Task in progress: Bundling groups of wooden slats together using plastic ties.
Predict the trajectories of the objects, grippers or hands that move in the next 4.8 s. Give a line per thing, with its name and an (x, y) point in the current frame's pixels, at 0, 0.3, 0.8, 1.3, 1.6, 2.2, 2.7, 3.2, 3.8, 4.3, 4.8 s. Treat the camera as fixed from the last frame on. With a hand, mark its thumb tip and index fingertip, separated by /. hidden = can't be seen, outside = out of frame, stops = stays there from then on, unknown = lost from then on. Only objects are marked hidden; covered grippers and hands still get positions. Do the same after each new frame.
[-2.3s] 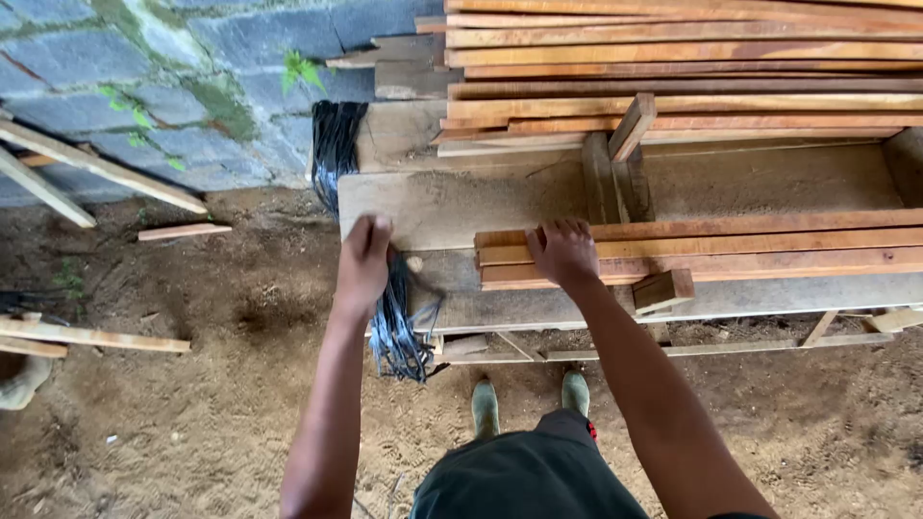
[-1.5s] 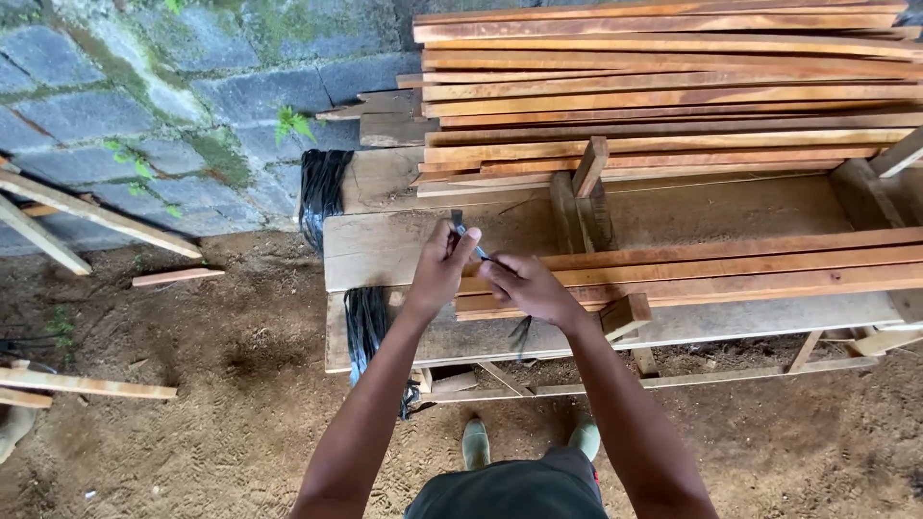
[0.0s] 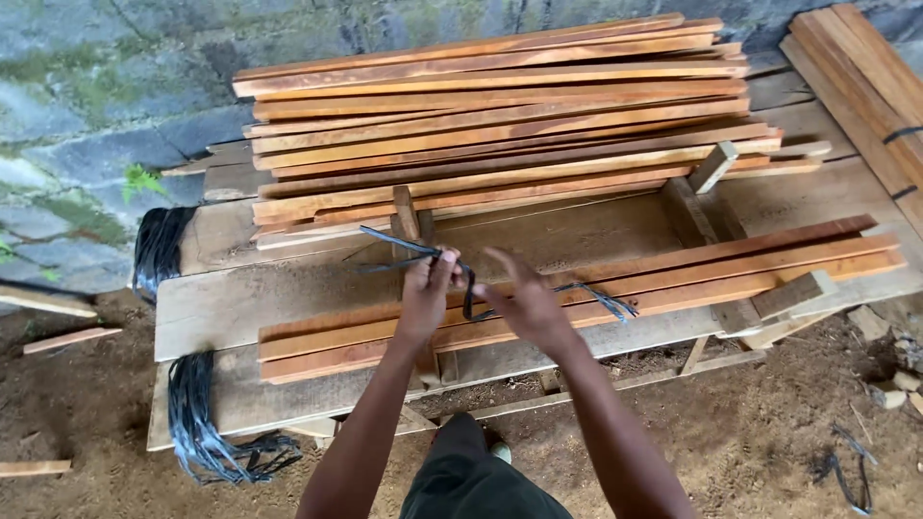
black plastic tie: (470, 288) (478, 262) (486, 248) (546, 254) (494, 245) (476, 257) (523, 218) (519, 247) (524, 239) (480, 278) (471, 297)
left hand: (448, 253)/(460, 256) (413, 248)/(428, 248) (400, 236)/(413, 234) (447, 226)/(452, 233) (510, 274)/(490, 275) (507, 283)/(503, 281) (519, 331)/(521, 329) (499, 343)/(497, 334) (491, 343)/(495, 331) (477, 353)/(483, 350) (477, 374)/(483, 378)
right hand: (480, 288)/(482, 246) (468, 263)/(462, 265) (495, 247)/(490, 250) (543, 245)/(544, 246) (500, 237)/(504, 238) (490, 247)/(497, 252) (495, 198)/(499, 199) (483, 282)/(491, 284) (485, 284)/(493, 287) (463, 253)/(483, 264) (480, 329)/(474, 313)

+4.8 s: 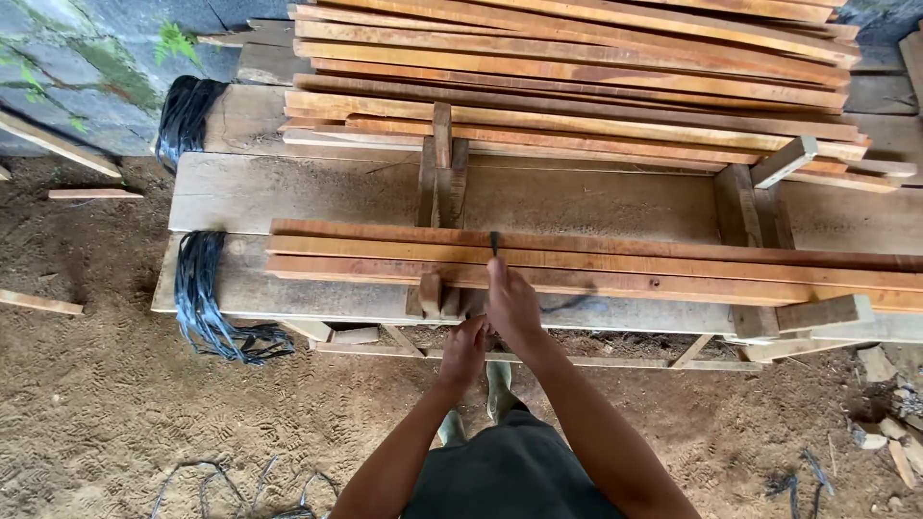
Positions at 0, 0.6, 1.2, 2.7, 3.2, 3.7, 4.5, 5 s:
black plastic tie: (495, 252) (496, 288) (502, 286) (502, 224) (501, 223) (499, 227) (502, 212) (503, 227)
left hand: (483, 330)/(489, 335) (474, 344)/(491, 325) (469, 332)/(484, 325) (505, 196)/(516, 179) (502, 187)/(500, 191) (510, 193)/(502, 194) (505, 194)/(506, 188) (509, 215)/(508, 227)
right hand: (496, 286)/(494, 269) (498, 328)/(495, 329) (517, 281)/(495, 277) (504, 200)/(505, 197) (509, 191)/(509, 192) (511, 199)/(510, 202) (511, 198)/(519, 208) (521, 186)/(524, 197)

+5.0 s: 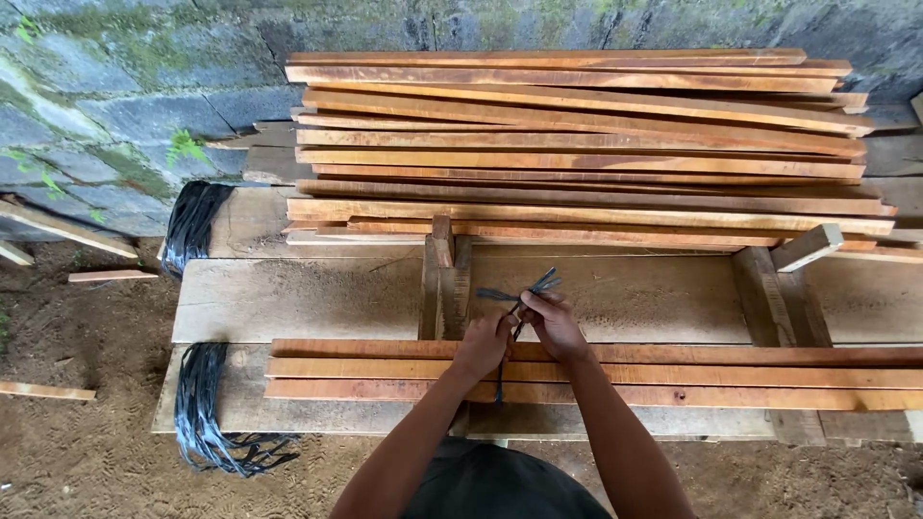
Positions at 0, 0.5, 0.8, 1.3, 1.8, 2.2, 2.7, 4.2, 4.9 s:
left hand: (514, 318)/(514, 327) (519, 307)/(510, 313) (512, 315)/(501, 312) (497, 316)/(488, 313) (503, 314)/(493, 313) (500, 315)/(494, 330) (496, 315)/(496, 324) (498, 315)/(496, 306) (488, 297)/(501, 308)
right hand: (524, 294)/(527, 306) (513, 310)/(512, 305) (508, 311)/(508, 312) (507, 304)/(503, 309) (505, 304)/(508, 317) (502, 305)/(505, 316) (503, 306)/(501, 305) stops

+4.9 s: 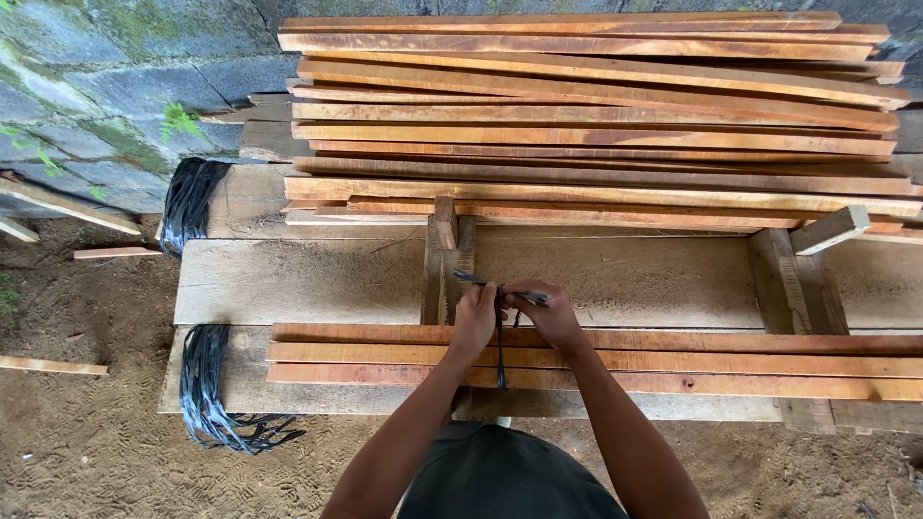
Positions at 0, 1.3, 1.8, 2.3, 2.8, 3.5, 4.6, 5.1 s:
black plastic tie: (500, 326) (503, 320) (502, 326) (507, 328) (508, 323) (490, 333) (478, 339) (476, 336)
left hand: (488, 285)/(502, 296) (516, 285)/(498, 310) (514, 295)/(499, 315) (507, 298)/(496, 314) (512, 301)/(508, 299) (484, 304)/(475, 296) (477, 325)/(471, 327) (478, 329)/(468, 320)
right hand: (508, 300)/(503, 289) (507, 268)/(511, 273) (511, 302)/(513, 299) (520, 290)/(519, 302) (523, 285)/(525, 289) (500, 304)/(509, 311) (492, 304)/(499, 310) (473, 315)/(473, 308)

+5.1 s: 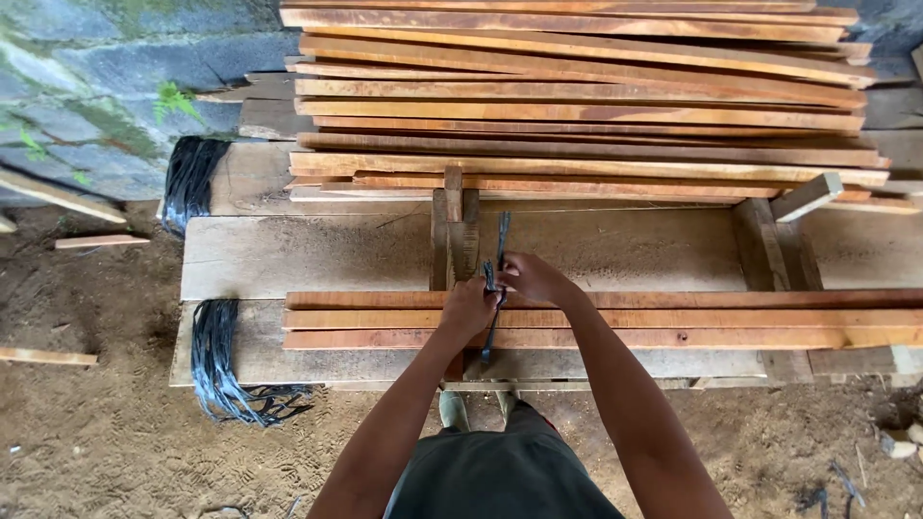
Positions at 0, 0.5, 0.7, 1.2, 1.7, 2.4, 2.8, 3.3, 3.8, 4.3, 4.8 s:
small bundle of wooden slats: (613, 319) (613, 319) (613, 319) (613, 319) (613, 319) (613, 319) (613, 319) (613, 319) (613, 319) (613, 319) (595, 327)
left hand: (497, 297)/(485, 290) (516, 298)/(497, 307) (509, 300)/(499, 314) (498, 299)/(481, 286) (490, 263)/(489, 283) (490, 292)/(498, 313) (500, 296)/(511, 319) (498, 312)/(511, 311) (496, 280)/(511, 294) (487, 280)/(492, 303) (490, 273)/(502, 301)
right hand: (495, 280)/(494, 274) (506, 257)/(512, 261) (492, 264)/(493, 271) (499, 271)/(503, 276) (519, 238)/(521, 240) (505, 237)/(517, 245) (486, 242)/(495, 253) (486, 244)/(491, 263) (498, 244)/(507, 250) (489, 236)/(492, 249) (484, 243)/(486, 264)

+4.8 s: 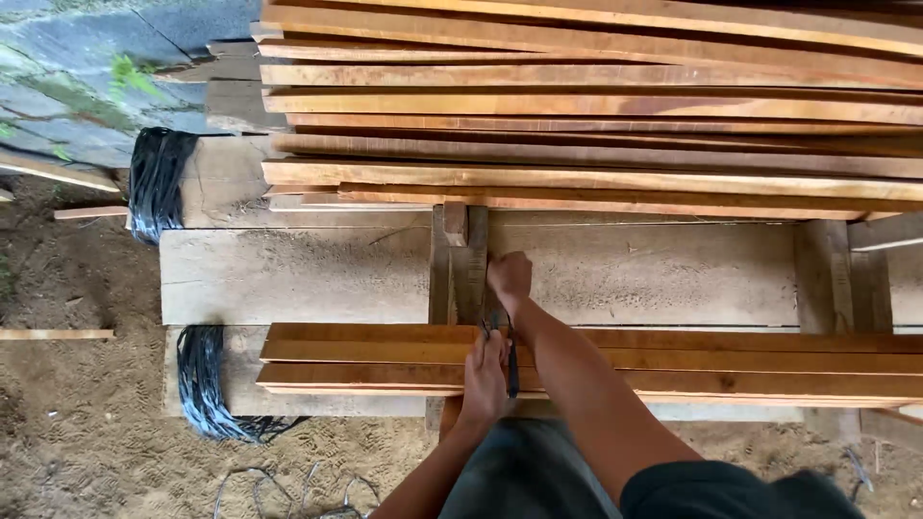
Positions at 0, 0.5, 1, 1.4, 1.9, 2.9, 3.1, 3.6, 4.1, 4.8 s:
left hand: (494, 325)/(506, 363) (490, 326)/(489, 350) (498, 331)/(501, 363) (498, 334)/(505, 369) (499, 341)/(501, 367) (498, 339)/(502, 366) (496, 336)/(498, 365) (500, 325)/(501, 359) (497, 311)/(495, 335) (473, 295)/(485, 309)
right hand: (492, 254)/(494, 277) (507, 260)/(513, 285) (500, 260)/(500, 281) (488, 257)/(494, 277) (502, 255)/(500, 277) (500, 256)/(498, 278) (496, 259)/(495, 281) (495, 255)/(496, 274) (555, 312)/(554, 329) (516, 379)/(505, 354)

